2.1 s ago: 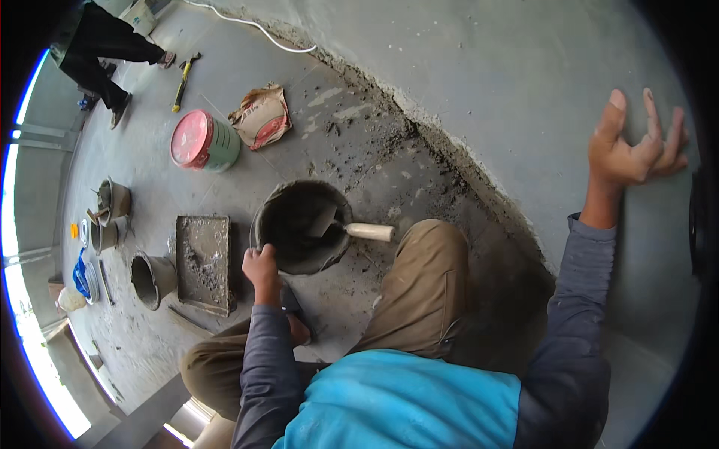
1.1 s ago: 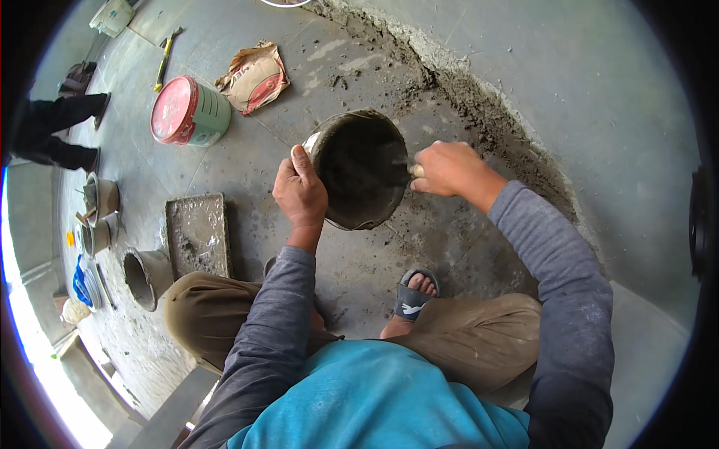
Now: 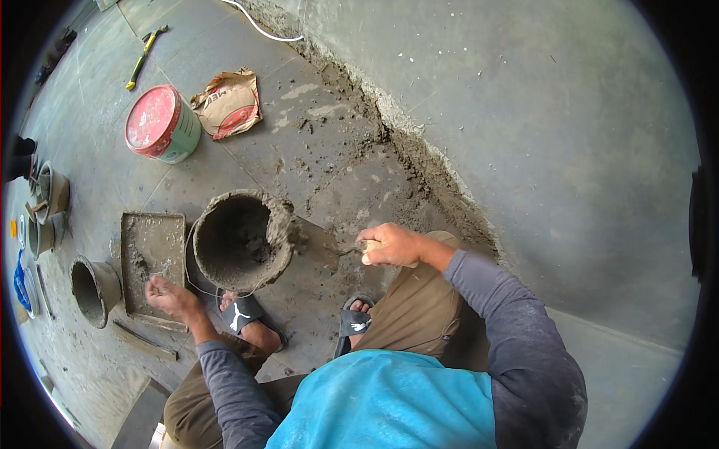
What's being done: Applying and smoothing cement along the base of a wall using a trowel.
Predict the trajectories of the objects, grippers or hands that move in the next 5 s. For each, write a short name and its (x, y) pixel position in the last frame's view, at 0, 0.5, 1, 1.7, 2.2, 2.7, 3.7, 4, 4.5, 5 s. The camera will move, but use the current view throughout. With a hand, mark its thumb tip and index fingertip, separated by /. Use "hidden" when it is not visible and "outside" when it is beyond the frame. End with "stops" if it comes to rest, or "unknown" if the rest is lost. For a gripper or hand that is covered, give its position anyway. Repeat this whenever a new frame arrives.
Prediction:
steel trowel with wooden handle: (330, 250) (430, 162) (420, 160) (404, 164) (398, 171) (360, 163) (358, 158) (379, 194) (394, 203) (417, 204)
right hand: (368, 256)/(362, 244) (437, 190)/(441, 187) (419, 183)/(427, 182) (403, 192)/(412, 186) (393, 189)/(402, 183) (361, 181)/(365, 183) (359, 168)/(357, 176) (376, 205)/(372, 211) (393, 217)/(391, 219) (426, 218)/(427, 213)

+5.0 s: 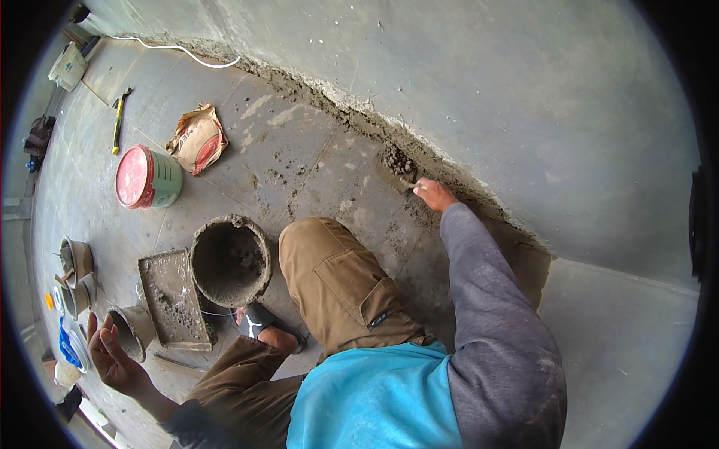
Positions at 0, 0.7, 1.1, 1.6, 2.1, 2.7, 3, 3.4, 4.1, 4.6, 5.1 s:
steel trowel with wooden handle: (403, 181) (378, 159) (250, 202) (246, 208) (279, 236) (333, 218) (409, 181) (414, 175) (435, 177) (397, 145) (408, 153)
left hand: (102, 334)/(105, 324) (107, 321)/(106, 311) (160, 284)/(154, 298) (212, 275)/(214, 276) (213, 271)/(214, 269) (167, 299)/(164, 316) (103, 335)/(98, 326) (100, 357)/(95, 349) (100, 371)/(96, 361) (104, 369)/(100, 359) (106, 383)/(101, 370)
right hand: (415, 193)/(417, 187) (391, 175)/(396, 161) (283, 195)/(273, 187) (265, 209)/(260, 202) (295, 228)/(295, 215) (359, 214)/(361, 212) (424, 192)/(428, 195) (422, 195)/(431, 189) (437, 201)/(446, 198) (401, 162)/(411, 159) (411, 177)/(420, 173)

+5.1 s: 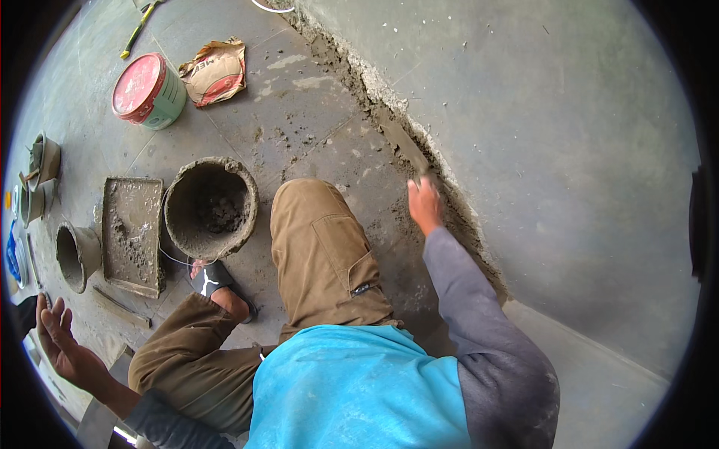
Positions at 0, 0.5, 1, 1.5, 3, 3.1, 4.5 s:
steel trowel with wooden handle: (416, 161) (432, 187) (399, 139) (377, 189) (401, 240) (411, 227) (419, 155)
left hand: (46, 317)/(42, 298) (47, 320)/(44, 302) (47, 292)/(45, 276) (45, 296)/(43, 281) (46, 271)/(46, 258) (47, 270)/(46, 257) (54, 288)/(54, 271)
right hand: (412, 183)/(420, 183) (428, 206)/(436, 209) (399, 157)/(405, 161) (384, 202)/(385, 207) (419, 237)/(414, 241) (425, 228)/(419, 233) (418, 175)/(429, 176)

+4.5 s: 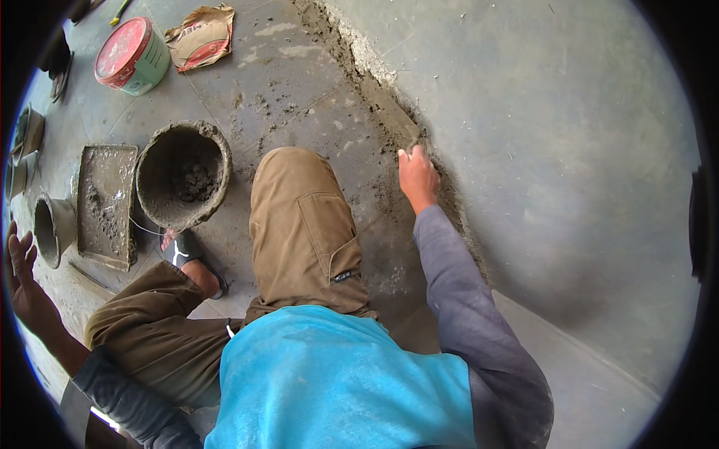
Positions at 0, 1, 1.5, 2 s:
steel trowel with wooden handle: (406, 132) (403, 216) (378, 192) (400, 128)
left hand: (25, 258)/(26, 240) (21, 214)/(21, 203) (29, 241)/(27, 224) (49, 237)/(45, 215)
right hand: (403, 153)/(414, 156) (383, 201)/(378, 205) (357, 177)/(356, 188) (395, 162)/(406, 156)

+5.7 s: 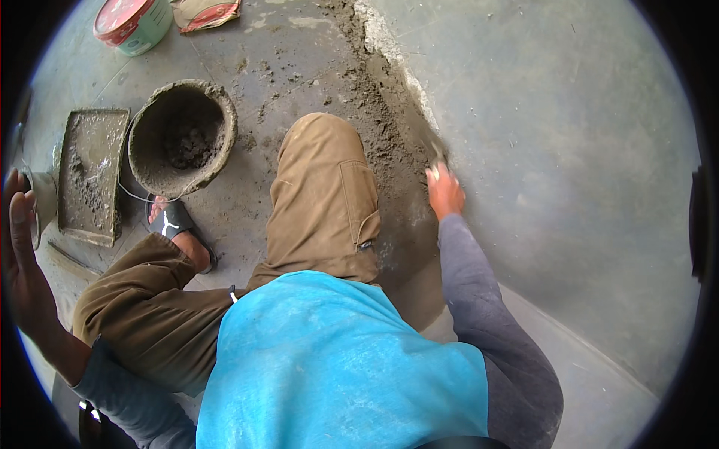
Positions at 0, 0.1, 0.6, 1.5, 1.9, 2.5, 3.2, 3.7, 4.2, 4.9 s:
steel trowel with wooden handle: (431, 147) (418, 118) (433, 137) (445, 214) (447, 229) (442, 209) (401, 266) (429, 307) (434, 224) (435, 203)
black cement bucket with wire handle: (182, 138) (182, 138) (182, 138) (182, 138) (182, 138) (182, 138) (184, 116) (233, 93) (201, 90) (197, 94)
right hand: (429, 172)/(438, 164) (423, 155)/(432, 148) (432, 168)/(442, 164) (443, 230)/(450, 226) (445, 240)/(450, 236) (436, 226)/(444, 221) (387, 272)/(386, 278) (417, 318)/(414, 315) (429, 214)/(420, 210) (428, 193)/(423, 188)

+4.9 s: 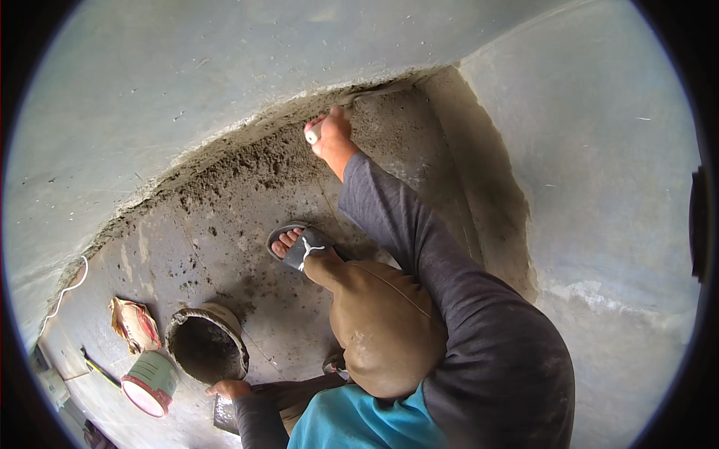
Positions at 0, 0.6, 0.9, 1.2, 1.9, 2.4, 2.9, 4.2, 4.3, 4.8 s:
steel trowel with wooden handle: (352, 101) (381, 92) (408, 87) (403, 90) (389, 104) (406, 97) (409, 90) (446, 116) (443, 112) (441, 137)
right hand: (336, 109)/(329, 115) (366, 102)/(360, 109) (393, 96)/(387, 102) (392, 98)/(386, 103) (381, 107)/(375, 114) (393, 105)/(390, 113) (397, 101)/(390, 108) (438, 143)/(451, 136) (432, 140)/(444, 132) (425, 168)/(436, 156)

